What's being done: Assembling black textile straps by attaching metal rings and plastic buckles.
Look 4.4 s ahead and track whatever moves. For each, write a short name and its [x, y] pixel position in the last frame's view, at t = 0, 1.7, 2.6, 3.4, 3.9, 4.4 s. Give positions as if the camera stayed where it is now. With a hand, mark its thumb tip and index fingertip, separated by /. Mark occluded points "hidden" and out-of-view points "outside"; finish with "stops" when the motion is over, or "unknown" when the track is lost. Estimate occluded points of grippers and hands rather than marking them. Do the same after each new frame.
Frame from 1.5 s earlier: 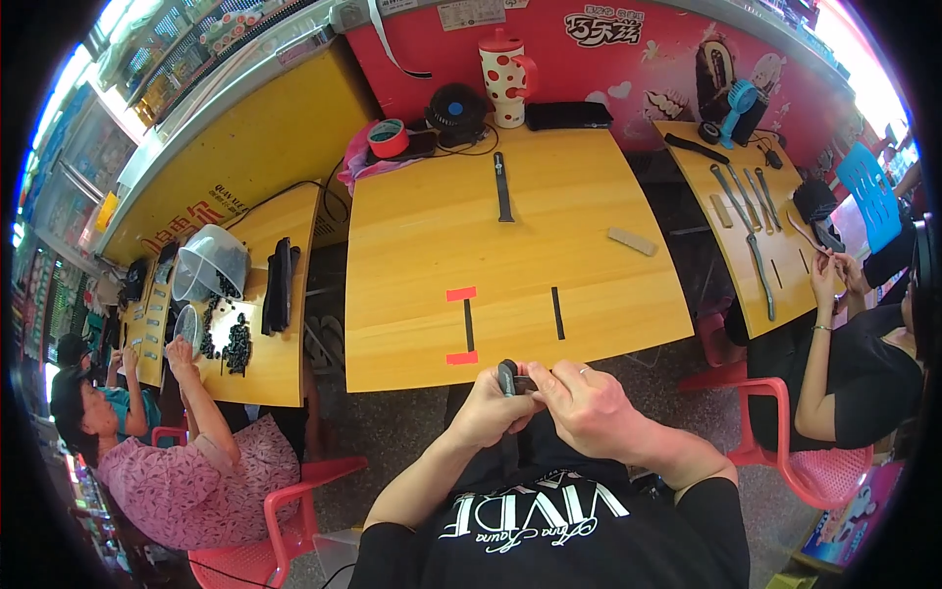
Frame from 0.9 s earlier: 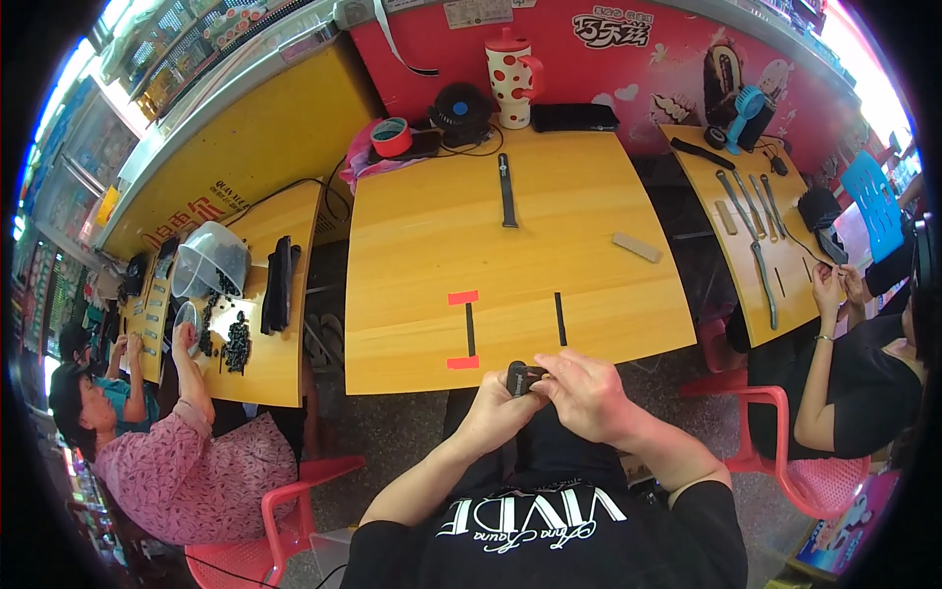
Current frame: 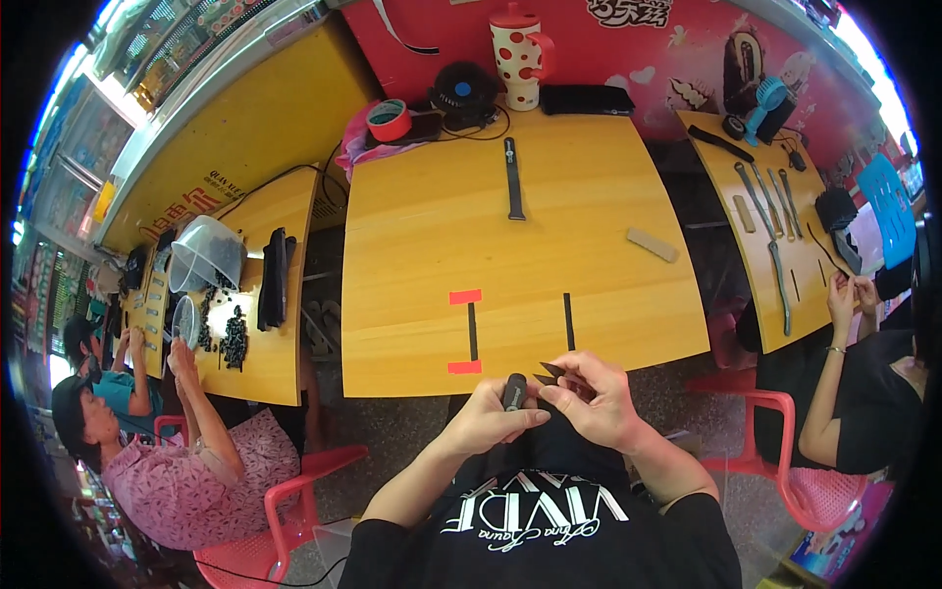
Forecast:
small black thread snips: [556, 377] [539, 392] [543, 383] stops
left hand: [546, 414]/[546, 401] [538, 398]/[545, 385] [547, 394]/[553, 386] [546, 394]/[554, 390] [539, 391]/[545, 379] [539, 394]/[539, 374]
right hand: [547, 389]/[553, 369] [561, 402]/[555, 382] [568, 395]/[560, 372] [556, 397]/[552, 374] [554, 395]/[556, 382] [538, 394]/[560, 386]

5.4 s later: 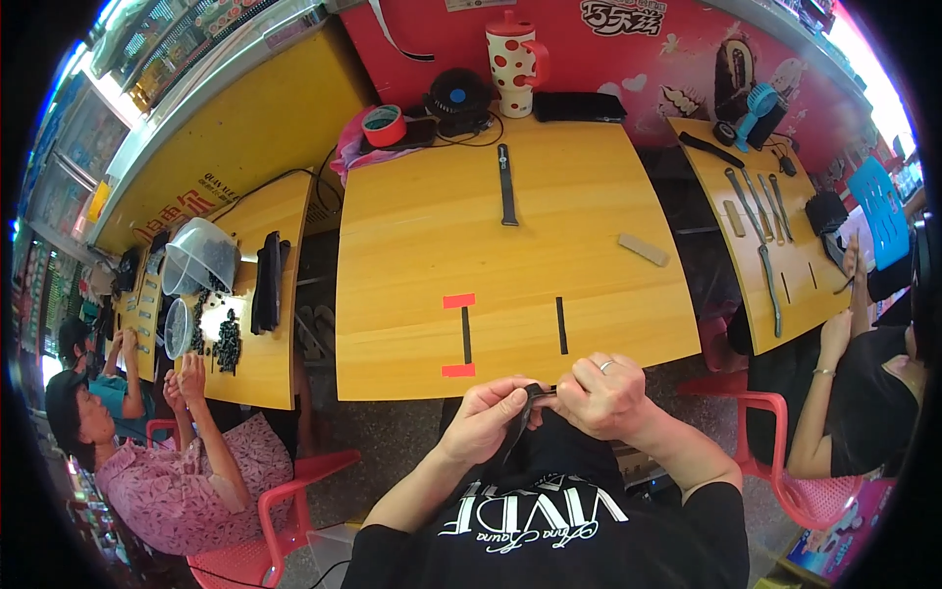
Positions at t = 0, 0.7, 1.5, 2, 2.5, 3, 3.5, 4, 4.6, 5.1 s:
black strap with white logo: [523, 412] [528, 400] [519, 412] [517, 424] stops
small black thread snips: [549, 390] [553, 389] [543, 393] [533, 397] [531, 396] [530, 395] stops
left hand: [522, 391]/[543, 394] [525, 403]/[539, 395] [521, 400]/[540, 398] [512, 392]/[532, 394] [515, 401]/[532, 398] [503, 386]/[530, 391] [487, 377]/[524, 391] [486, 380]/[520, 394] [490, 384]/[528, 396] [499, 391]/[529, 406]
right hand: [547, 396]/[580, 393] [545, 401]/[584, 392] [542, 400]/[574, 397] [533, 403]/[571, 403] [536, 405]/[572, 404] [530, 404]/[571, 403] [540, 406]/[545, 381] [535, 407]/[542, 379] [539, 408]/[543, 377] [534, 418]/[544, 374]

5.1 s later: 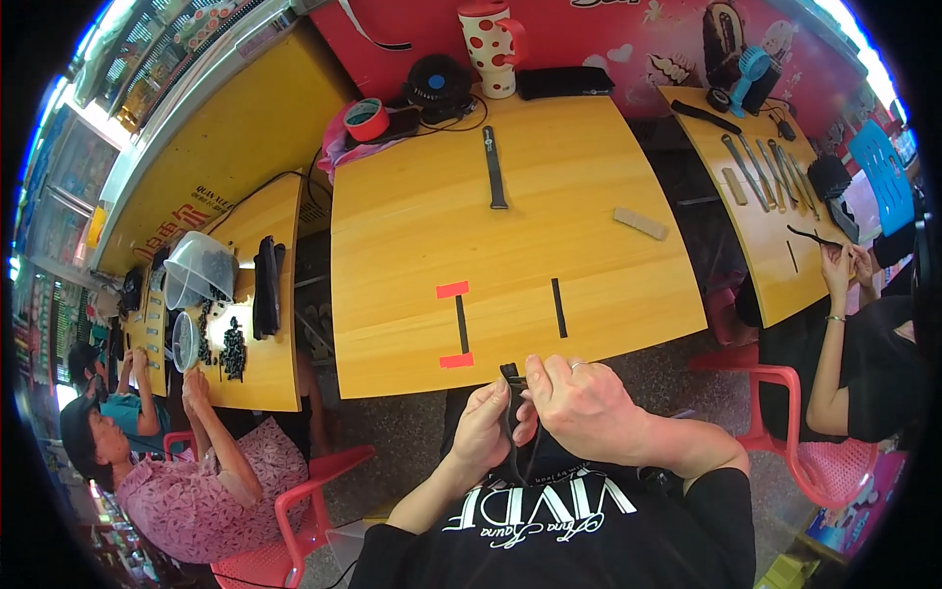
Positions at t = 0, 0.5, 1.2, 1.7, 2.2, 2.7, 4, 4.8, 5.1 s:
black strap with white logo: [514, 412] [508, 397] [507, 385] [521, 389] [520, 377] [522, 374] [529, 369] [579, 420] [461, 236]
black strap with white logo: hidden hidden hidden hidden hidden hidden [504, 394] [381, 258] [424, 309]
small black thread snips: [523, 383] [518, 382] [520, 381] hidden hidden hidden [544, 350] [495, 201] [476, 151]
left hand: [498, 380]/[530, 394] [499, 384]/[522, 393] [513, 390]/[508, 402] [518, 399]/[516, 411] [512, 385]/[528, 387] [514, 378]/[538, 380] [506, 367]/[525, 371] [331, 196]/[367, 192] [462, 253]/[481, 256]
right hand: [534, 406]/[542, 361] [543, 399]/[539, 362] [524, 395]/[528, 364] [530, 403]/[527, 382] [517, 392]/[516, 372] [542, 375]/[536, 359] [526, 365]/[537, 367] [570, 364]/[618, 335] [450, 165]/[485, 160]

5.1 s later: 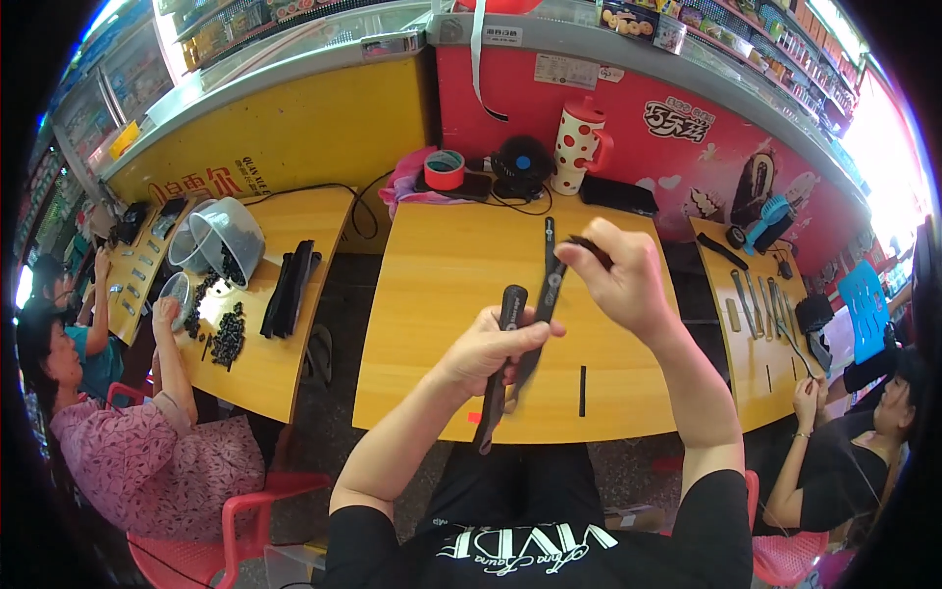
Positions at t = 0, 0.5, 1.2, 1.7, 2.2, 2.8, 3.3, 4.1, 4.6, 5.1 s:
black strap with white logo: [543, 312] [517, 259] [513, 261] [516, 239] [510, 230] [514, 230] [514, 249] stops
black strap with white logo: [499, 365] [488, 288] [440, 292] [437, 276] [437, 276] [437, 276] [437, 276] [556, 466] [560, 493] [558, 495]
small black thread snips: [586, 249] [532, 204] [518, 214] [530, 205] hidden hidden [569, 235] [581, 424] [606, 461] [597, 459]
left hand: [546, 327]/[552, 333] [498, 258]/[499, 255] [452, 279]/[427, 252] [524, 291]/[519, 257] [525, 285]/[514, 246] [526, 291]/[518, 247] [462, 241]/[445, 228] [551, 445]/[569, 440] [563, 461]/[586, 456] [553, 452]/[580, 459]
right hand: [562, 253]/[588, 258] [518, 208]/[538, 210] [512, 220]/[527, 216] [518, 213]/[536, 211] [536, 261]/[542, 242] [527, 258]/[532, 241] [551, 242]/[560, 225] [572, 439]/[568, 410] [597, 472]/[611, 442] [592, 471]/[607, 442]

